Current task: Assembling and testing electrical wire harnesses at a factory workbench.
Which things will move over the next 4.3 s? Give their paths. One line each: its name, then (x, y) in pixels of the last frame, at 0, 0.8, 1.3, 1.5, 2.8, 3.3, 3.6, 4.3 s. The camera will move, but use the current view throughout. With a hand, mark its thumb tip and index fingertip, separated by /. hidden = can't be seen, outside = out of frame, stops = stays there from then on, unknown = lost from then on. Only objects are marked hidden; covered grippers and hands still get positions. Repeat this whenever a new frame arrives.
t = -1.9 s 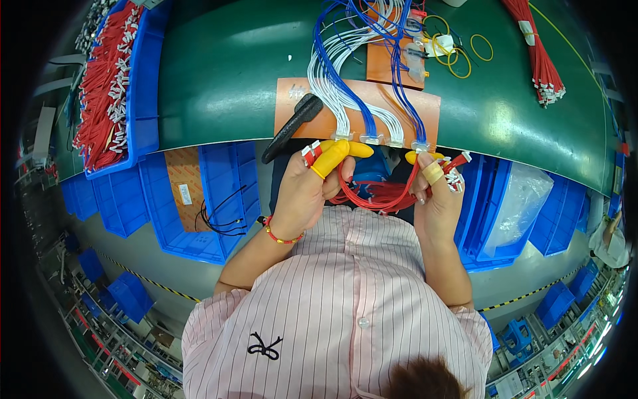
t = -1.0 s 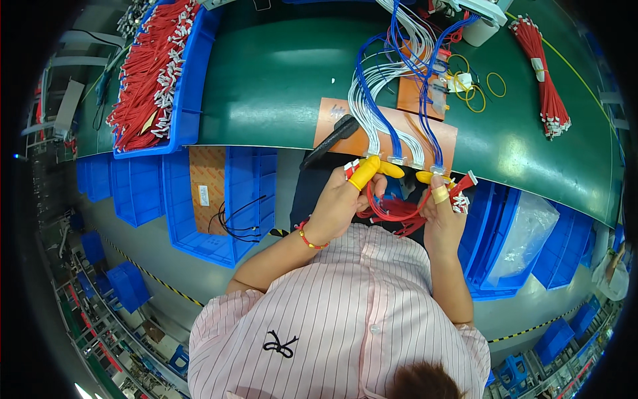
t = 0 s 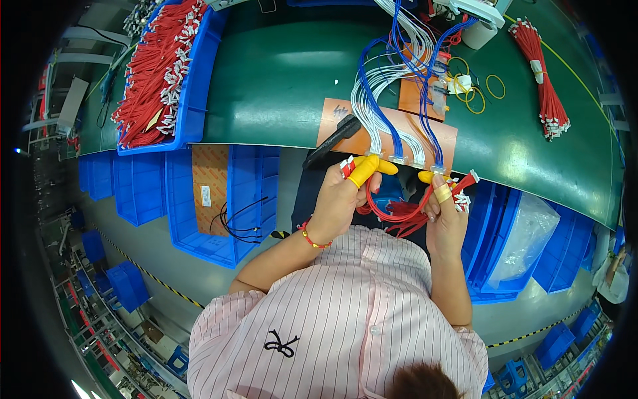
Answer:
large bundle of red wires with white connectors: (452, 199) (454, 212) (453, 206) (454, 206) (454, 203) (453, 207) (454, 202) (454, 197)
small bundle of red wires with white connectors: (349, 170) (345, 173) (346, 171) (346, 170) (349, 169) (345, 183) (342, 181) (346, 174)
left hand: (370, 163)/(383, 169) (364, 167)/(380, 172) (367, 163)/(385, 168) (367, 163)/(383, 171) (369, 160)/(384, 177) (367, 175)/(379, 196) (363, 175)/(371, 193) (366, 165)/(375, 187)
right hand: (440, 176)/(437, 189) (436, 193)/(427, 195) (436, 183)/(425, 185) (436, 184)/(426, 186) (440, 177)/(436, 192) (435, 187)/(425, 192) (436, 180)/(427, 192) (437, 178)/(435, 191)

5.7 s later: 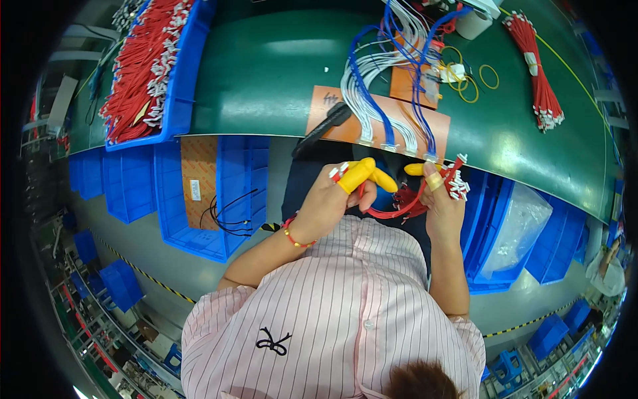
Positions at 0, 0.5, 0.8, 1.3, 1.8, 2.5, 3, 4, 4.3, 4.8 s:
large bundle of red wires with white connectors: (451, 187) (450, 197) (452, 197) (456, 196) (452, 196) (423, 223) (429, 209) (458, 209) (451, 201) (449, 197)
small bundle of red wires with white connectors: (340, 176) (337, 164) (338, 160) (339, 154) (341, 157) (366, 205) (362, 202) (335, 168) (338, 163) (336, 161)
left hand: (362, 160)/(376, 184) (357, 155)/(367, 181) (358, 151)/(366, 176) (357, 150)/(370, 170) (359, 148)/(374, 166) (397, 207)/(405, 187) (393, 198)/(404, 180) (358, 155)/(366, 182) (360, 155)/(373, 170) (361, 154)/(374, 164)
right hand: (430, 165)/(429, 184) (433, 177)/(430, 189) (433, 181)/(430, 180) (433, 183)/(433, 175) (434, 176)/(429, 183) (402, 212)/(407, 209) (396, 208)/(400, 190) (438, 213)/(428, 201) (426, 196)/(424, 186) (424, 188)/(418, 184)

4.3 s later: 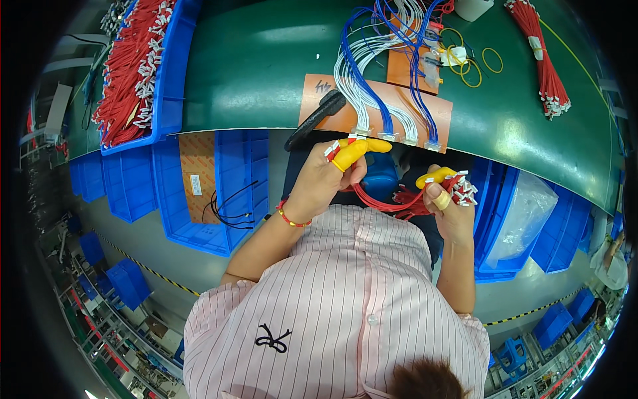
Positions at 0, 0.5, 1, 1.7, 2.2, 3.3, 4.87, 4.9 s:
large bundle of red wires with white connectors: (455, 191) (452, 186) (454, 183) (456, 177) (469, 187) (432, 200) (457, 183) (458, 183)
small bundle of red wires with white connectors: (334, 154) (332, 152) (331, 148) (317, 165) (323, 151) (346, 170) (329, 150) (329, 149)
left hand: (356, 145)/(371, 160) (357, 143)/(372, 153) (351, 140)/(369, 143) (329, 140)/(357, 158) (343, 148)/(361, 147) (379, 165)/(393, 157) (353, 144)/(368, 143) (353, 145)/(368, 143)
right hand: (428, 185)/(426, 174) (426, 178)/(419, 173) (432, 169)/(424, 167) (437, 156)/(429, 157) (453, 169)/(443, 165) (402, 192)/(399, 186) (432, 166)/(427, 166) (433, 164)/(428, 166)

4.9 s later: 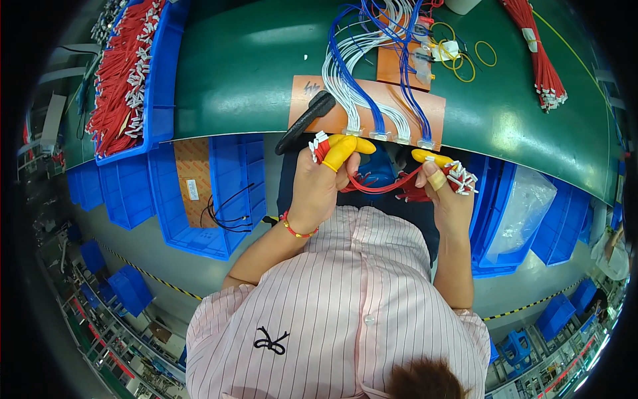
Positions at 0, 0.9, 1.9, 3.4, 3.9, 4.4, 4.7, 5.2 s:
small bundle of red wires with white connectors: (321, 151) (322, 150) (330, 154) (322, 154) (314, 152) (310, 151) (305, 158) (319, 151)
left hand: (345, 146)/(361, 142) (345, 146)/(362, 151) (350, 147)/(367, 156) (350, 149)/(361, 150) (347, 145)/(357, 146) (334, 149)/(355, 146) (325, 158)/(342, 151) (341, 149)/(364, 150)
right hand: (427, 162)/(423, 164) (434, 152)/(427, 161) (428, 162)/(424, 169) (427, 176)/(426, 165) (427, 161)/(420, 157) (430, 154)/(424, 155) stops

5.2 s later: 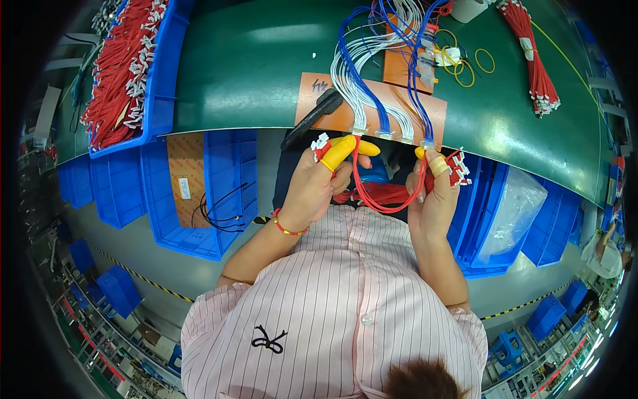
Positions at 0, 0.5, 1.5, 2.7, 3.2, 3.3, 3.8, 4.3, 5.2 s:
large bundle of red wires with white connectors: (451, 171) (450, 175) (402, 207) (442, 190) (449, 178) (447, 176) (450, 171) (454, 179) (419, 205)
small bundle of red wires with white connectors: (322, 150) (331, 145) (345, 176) (321, 153) (318, 149) (318, 147) (311, 154) (335, 145) (346, 176)
left hand: (344, 148)/(365, 149) (352, 139)/(372, 148) (372, 179)/(379, 173) (351, 146)/(356, 147) (344, 143)/(355, 140) (342, 141)/(356, 140) (331, 149)/(353, 149) (353, 135)/(374, 142) (379, 173)/(389, 159)
right hand: (433, 152)/(426, 157) (433, 157)/(431, 178) (387, 208)/(387, 194) (414, 172)/(411, 172) (426, 158)/(415, 157) (425, 156)/(415, 157) (433, 149)/(418, 159) (442, 156)/(432, 179) (390, 187)/(393, 171)

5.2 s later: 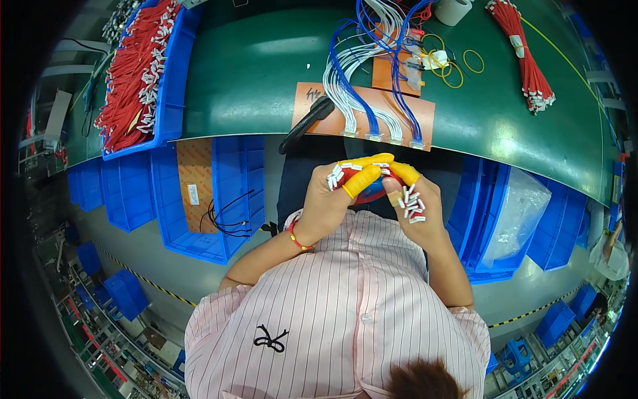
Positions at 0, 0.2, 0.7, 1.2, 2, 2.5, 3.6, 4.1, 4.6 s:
large bundle of red wires with white connectors: (412, 204) (422, 198) (417, 196) (459, 186) (442, 174) (442, 167) (440, 186) (426, 185) (451, 193)
small bundle of red wires with white connectors: (340, 178) (336, 175) (310, 166) (324, 156) (320, 147) (317, 154) (325, 165) (358, 186) (305, 157)
left hand: (371, 173)/(381, 160) (364, 166)/(375, 154) (335, 154)/(356, 146) (343, 150)/(356, 153) (335, 143)/(352, 148) (335, 151)/(355, 160) (348, 156)/(360, 169) (381, 186)/(388, 172) (320, 148)/(333, 148)
right hand: (383, 188)/(386, 172) (388, 179)/(394, 163) (401, 198)/(397, 168) (437, 183)/(435, 175) (418, 160)/(410, 159) (422, 155)/(413, 162) (414, 173)/(409, 174) (400, 191)/(405, 163) (433, 182)/(423, 177)

